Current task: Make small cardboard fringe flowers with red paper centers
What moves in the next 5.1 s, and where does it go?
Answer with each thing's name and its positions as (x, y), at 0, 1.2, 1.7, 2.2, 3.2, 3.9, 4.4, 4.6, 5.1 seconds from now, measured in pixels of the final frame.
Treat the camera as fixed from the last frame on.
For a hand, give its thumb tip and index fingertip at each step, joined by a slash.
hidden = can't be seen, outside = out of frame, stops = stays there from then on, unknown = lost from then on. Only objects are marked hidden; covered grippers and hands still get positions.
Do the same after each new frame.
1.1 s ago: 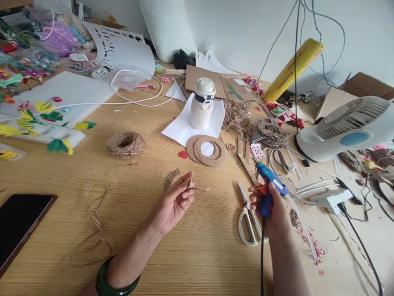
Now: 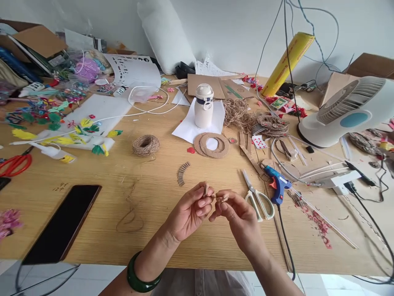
corrugated cardboard fringe flower: (212, 195) (214, 214) (213, 212) (213, 212) (210, 210) stops
left hand: (204, 188)/(206, 187) (209, 208)/(210, 210) (210, 207)/(210, 208) (210, 207)/(210, 208) (211, 206)/(211, 199) (210, 208)/(207, 193) (204, 201)/(211, 200) (203, 200)/(210, 201) (208, 204)/(211, 206)
right hand: (220, 205)/(218, 195) (217, 210)/(219, 213) (216, 209)/(218, 213) (216, 207)/(217, 211) (211, 206)/(213, 207) (214, 205)/(213, 202) (212, 208)/(213, 205) (212, 206)/(214, 204) (210, 209)/(213, 208)

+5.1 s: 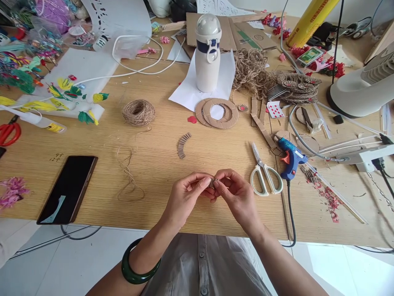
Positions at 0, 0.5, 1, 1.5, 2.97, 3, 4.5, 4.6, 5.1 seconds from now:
corrugated cardboard fringe flower: (212, 183) (209, 183) (212, 183) (208, 176) (207, 178) (207, 178) (206, 172) stops
left hand: (212, 178)/(215, 180) (208, 177)/(217, 180) (213, 180)/(217, 180) (205, 173)/(212, 173) (201, 171)/(213, 174) (201, 171)/(213, 172) (207, 164)/(205, 167) stops
right hand: (214, 182)/(217, 182) (212, 178)/(217, 180) (212, 178)/(215, 180) (215, 177)/(210, 172) (208, 174)/(210, 177) (208, 173)/(210, 177) (204, 162)/(210, 168) (205, 162)/(210, 167) (206, 166)/(209, 166)

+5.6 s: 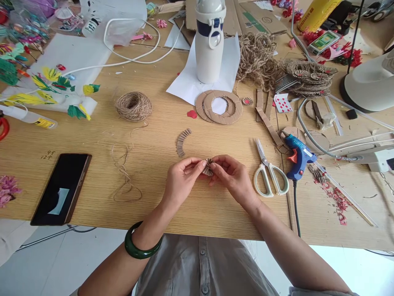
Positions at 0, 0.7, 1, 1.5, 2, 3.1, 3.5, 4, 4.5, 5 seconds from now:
right hand: (209, 164)/(211, 165) (211, 165)/(213, 170) (210, 167)/(214, 170) (211, 167)/(216, 172) (211, 169)/(218, 162) (211, 170)/(210, 166) (213, 168)/(213, 165) (211, 168)/(216, 164) (212, 165)/(215, 167) (211, 168)/(216, 161)

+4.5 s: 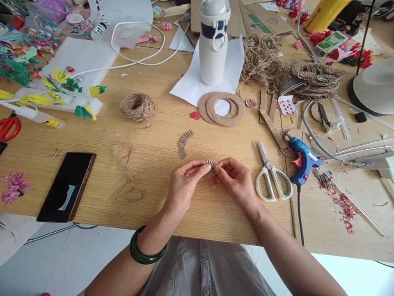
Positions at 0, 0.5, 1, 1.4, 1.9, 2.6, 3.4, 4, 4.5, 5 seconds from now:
left hand: (211, 164)/(209, 162) (211, 163)/(208, 162) (211, 163)/(208, 161) (212, 163)/(209, 162) (207, 163)/(208, 159) (201, 167)/(206, 164) (201, 171)/(211, 165) (200, 170)/(209, 163) (202, 173)/(206, 170) (203, 172)/(206, 168)
right hand: (213, 167)/(217, 170) (212, 170)/(217, 164) (213, 172)/(214, 166) (214, 172)/(213, 170) (213, 170)/(214, 170) (211, 170)/(208, 171) (210, 169)/(206, 169) (210, 170)/(206, 167) (210, 169)/(207, 170) (209, 169)/(206, 172)

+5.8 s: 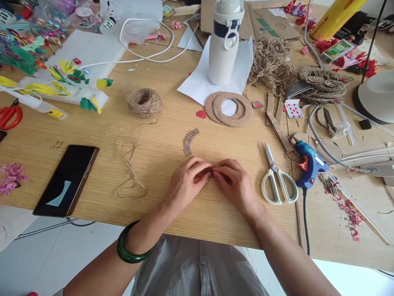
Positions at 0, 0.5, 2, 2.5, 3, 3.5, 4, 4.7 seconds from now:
blue hot glue gun: (310, 160) (310, 160) (315, 161) (365, 158) outside (329, 162) (252, 178) (248, 176)
right hand: (216, 171)/(211, 174) (226, 177)/(210, 171) (307, 170)/(331, 166) (342, 178)/(341, 160) (385, 169)/(363, 151) (312, 178)/(298, 174) (242, 187)/(243, 191) (236, 188)/(245, 195)

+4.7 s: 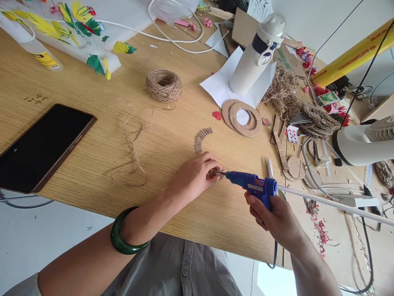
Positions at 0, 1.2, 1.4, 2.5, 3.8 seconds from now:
right hand: (246, 195)/(248, 203) (244, 195)/(251, 209) (244, 196)/(252, 211) (245, 196)/(254, 214) (241, 195)/(251, 211)

